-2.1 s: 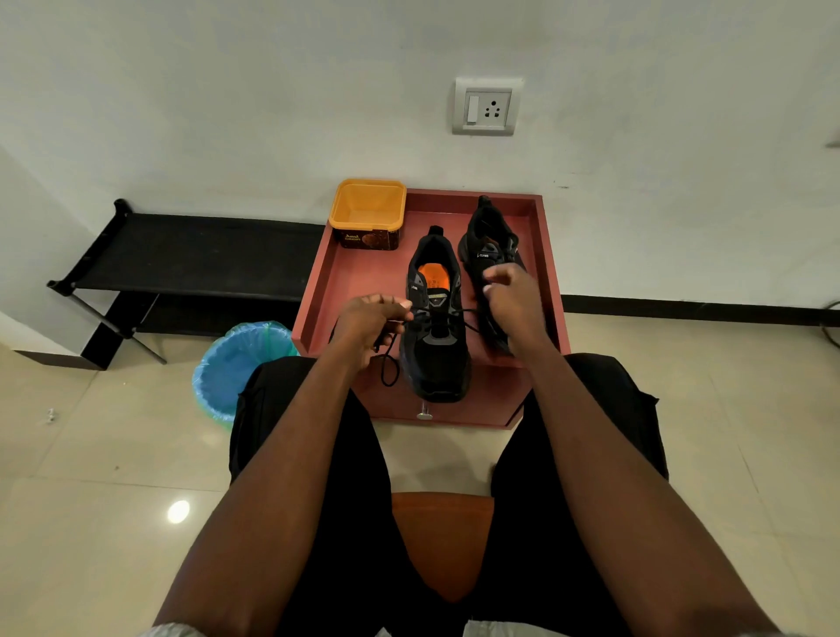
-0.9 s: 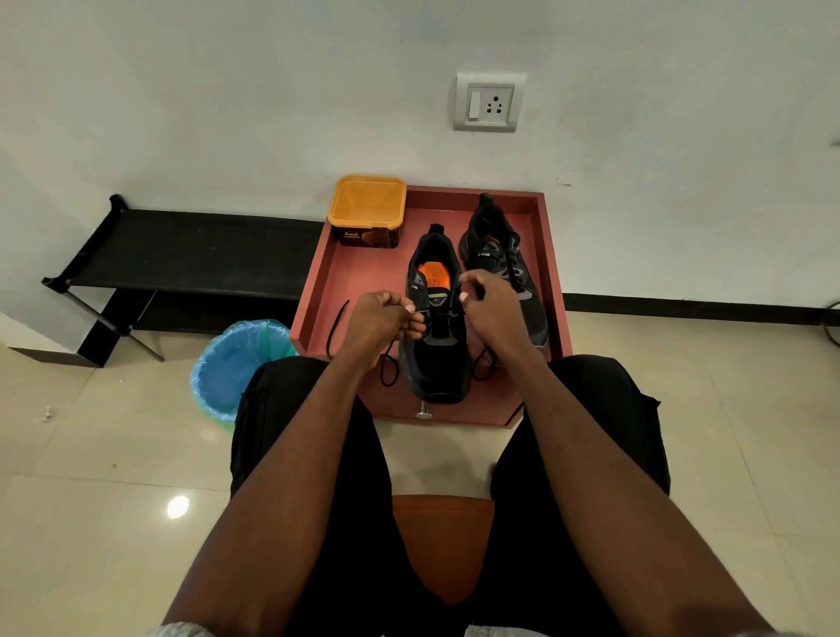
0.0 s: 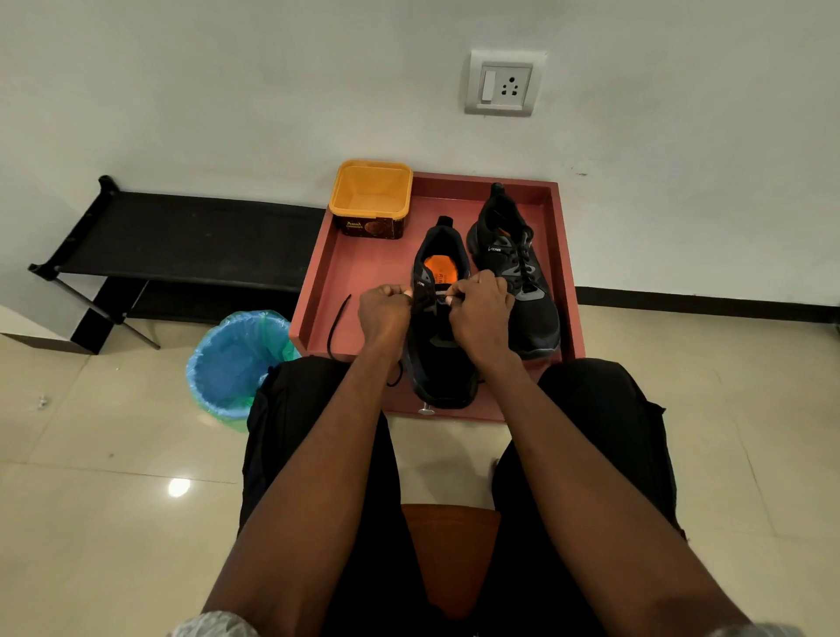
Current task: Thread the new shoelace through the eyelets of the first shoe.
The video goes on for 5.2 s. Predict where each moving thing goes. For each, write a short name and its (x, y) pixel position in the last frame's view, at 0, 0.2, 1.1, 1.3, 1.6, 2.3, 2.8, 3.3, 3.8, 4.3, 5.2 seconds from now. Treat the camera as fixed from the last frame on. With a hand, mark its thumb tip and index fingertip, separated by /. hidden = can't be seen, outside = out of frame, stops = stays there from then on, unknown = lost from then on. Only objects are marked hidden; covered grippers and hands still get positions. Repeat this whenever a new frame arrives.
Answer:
black shoelace: (430, 299) (429, 298) (433, 298) (414, 295) (388, 288) (391, 286) (419, 306) (409, 305) (405, 306) (435, 318) (445, 305)
left hand: (407, 299)/(416, 296) (417, 305)/(424, 301) (425, 303)/(429, 301) (388, 284)/(394, 289) (296, 268)/(292, 262) (320, 269)/(317, 257) (406, 304)/(417, 308) (395, 319)/(395, 316) (381, 322)/(378, 310) (416, 341)/(404, 350) (434, 309)/(443, 266)
right hand: (456, 299)/(450, 297) (448, 299)/(445, 297) (453, 294)/(446, 289) (459, 293)/(447, 285) (467, 294)/(449, 284) (476, 310)/(448, 289) (464, 301)/(447, 286) (452, 308)/(450, 306) (460, 298)/(447, 295) (473, 312)/(461, 321) (473, 276)/(456, 287)

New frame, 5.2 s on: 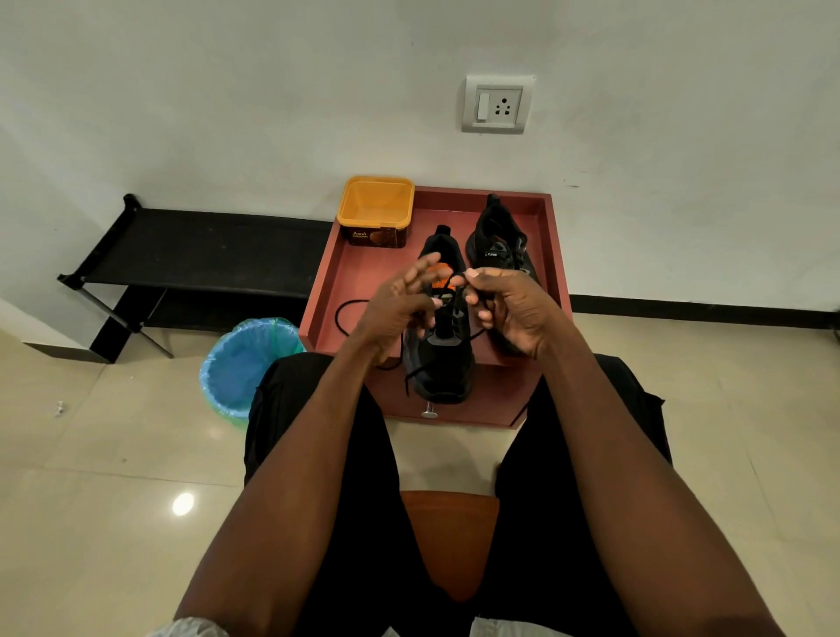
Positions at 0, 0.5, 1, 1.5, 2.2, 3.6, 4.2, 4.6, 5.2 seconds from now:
black shoelace: (444, 299) (428, 303) (448, 290) (456, 296) (463, 299) (460, 306) (478, 297) (464, 310) (470, 303)
left hand: (434, 303)/(441, 264) (380, 304)/(376, 294) (428, 283)/(431, 286) (428, 288)/(426, 273) (435, 292)/(439, 289) (453, 320)/(441, 288) (452, 328)/(437, 282) stops
right hand: (469, 272)/(453, 283) (504, 281)/(497, 275) (477, 287)/(469, 290) (474, 292)/(470, 297) (485, 301)/(483, 304) (458, 305)/(455, 304) (575, 285)/(577, 271) (472, 311)/(464, 304) (484, 299)/(474, 290)

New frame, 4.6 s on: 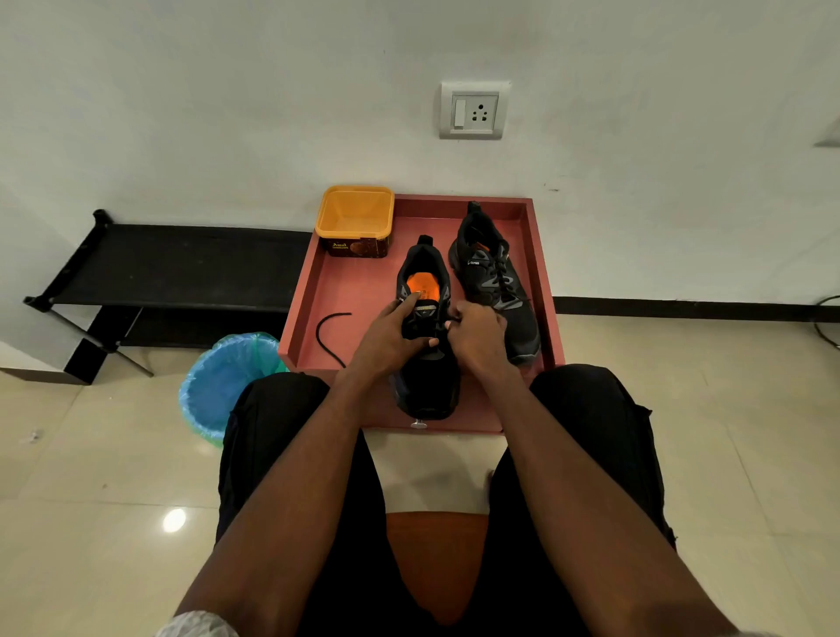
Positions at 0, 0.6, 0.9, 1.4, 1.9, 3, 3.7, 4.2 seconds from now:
black shoelace: (448, 322) (453, 315) (455, 307) (435, 324) (428, 325) (434, 302) (419, 315) (442, 305)
left hand: (434, 343)/(418, 292) (431, 344)/(416, 293) (432, 345)/(417, 293) (400, 331)/(405, 321) (387, 335)/(391, 346) (422, 312)/(417, 273) (361, 304)/(357, 291) (441, 306)/(444, 289)
right hand: (455, 323)/(447, 316) (466, 311)/(456, 302) (490, 295)/(480, 294) (458, 319)/(448, 326) (466, 309)/(462, 306) (464, 276)/(463, 274) (469, 297)/(470, 302) (449, 297)/(452, 309)

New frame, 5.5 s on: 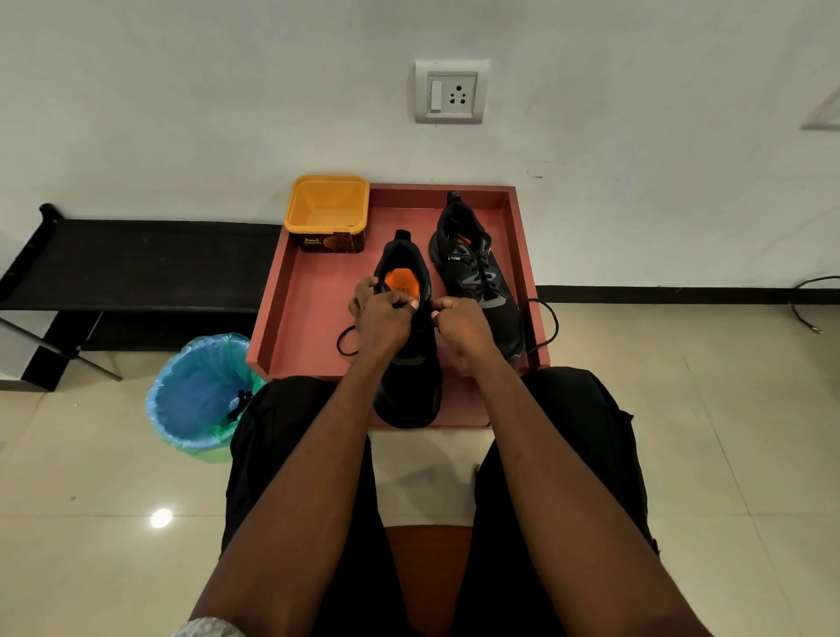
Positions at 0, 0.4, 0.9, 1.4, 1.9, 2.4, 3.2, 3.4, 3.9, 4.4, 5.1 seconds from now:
black shoelace: (427, 311) (427, 311) (434, 304) (437, 306) (446, 301) (438, 302) (398, 333) (402, 321) (405, 310) (395, 324) (396, 312)
left hand: (414, 302)/(414, 307) (416, 303)/(411, 307) (422, 338)/(392, 285) (417, 339)/(387, 281) (417, 340)/(386, 281) (418, 338)/(387, 280) (360, 340)/(373, 319) (380, 346)/(397, 317) (371, 310)/(381, 318) (365, 316)/(362, 320) (382, 312)/(378, 315)
right hand: (436, 322)/(419, 314) (435, 318)/(422, 315) (454, 299)/(447, 298) (456, 301)/(453, 281) (525, 282)/(534, 265) (459, 297)/(457, 291) (415, 319)/(401, 308) (409, 300)/(402, 303) (443, 282)/(438, 282) (425, 309)/(423, 286) (402, 314)/(396, 301)

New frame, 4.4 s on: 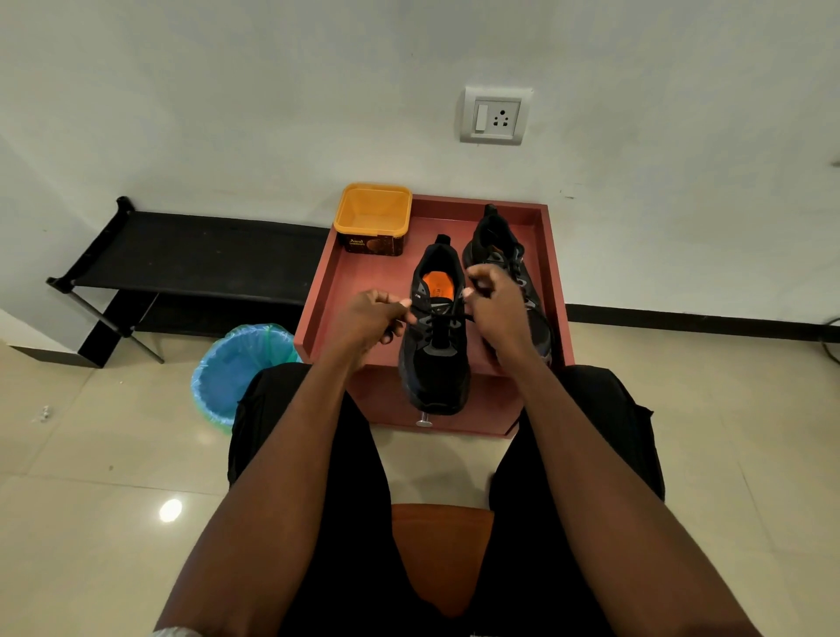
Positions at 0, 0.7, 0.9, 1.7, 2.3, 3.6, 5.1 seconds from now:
left hand: (407, 306)/(405, 308) (423, 304)/(419, 306) (426, 301)/(422, 306) (405, 308)/(416, 303) (414, 308)/(420, 301) (402, 301)/(414, 304) (410, 305)/(407, 297)
right hand: (463, 303)/(462, 282) (440, 307)/(435, 295) (435, 306)/(429, 303) (446, 300)/(437, 299) (438, 301)/(435, 303) (472, 301)/(449, 289) (475, 301)/(457, 291)

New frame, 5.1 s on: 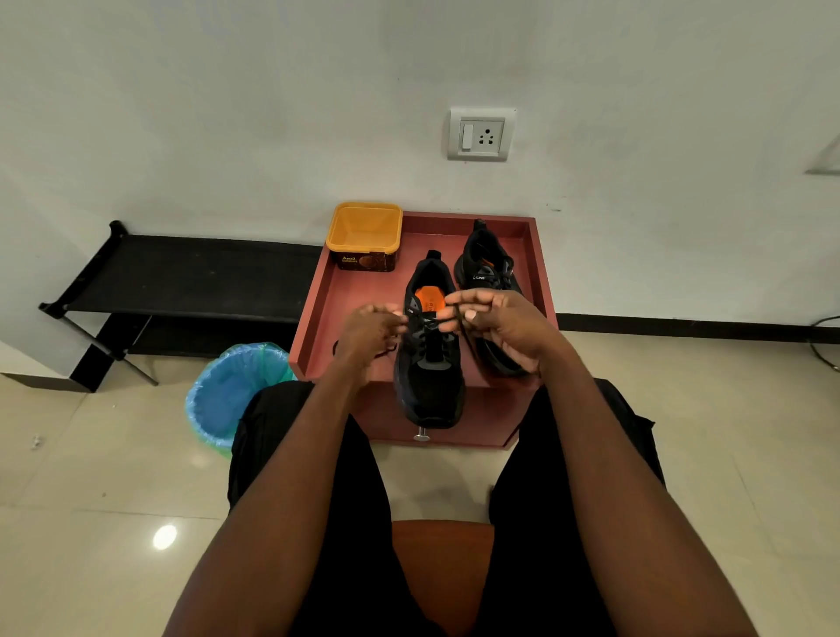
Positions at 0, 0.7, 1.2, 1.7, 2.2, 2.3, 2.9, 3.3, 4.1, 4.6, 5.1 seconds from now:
black shoelace: (425, 324) (430, 322) (421, 318) (418, 314) (416, 315) (416, 316) (417, 314) (401, 305) (398, 303) (414, 324) (417, 316)
left hand: (403, 321)/(400, 312) (390, 323)/(393, 322) (413, 308)/(407, 315) (407, 299)/(405, 289) (398, 314)/(412, 311) (398, 316)/(411, 309) (406, 309)/(411, 307) (336, 290)/(334, 284) (358, 302)/(356, 292) (410, 344)/(405, 341) (407, 367)/(408, 371)
right hand: (466, 315)/(449, 306) (502, 320)/(508, 326) (428, 322)/(421, 309) (424, 306)/(417, 303) (435, 306)/(427, 303) (431, 308)/(423, 304) (427, 305)/(423, 304) (447, 300)/(437, 306) (445, 302)/(436, 304) (459, 301)/(453, 295) (452, 297)/(449, 288)

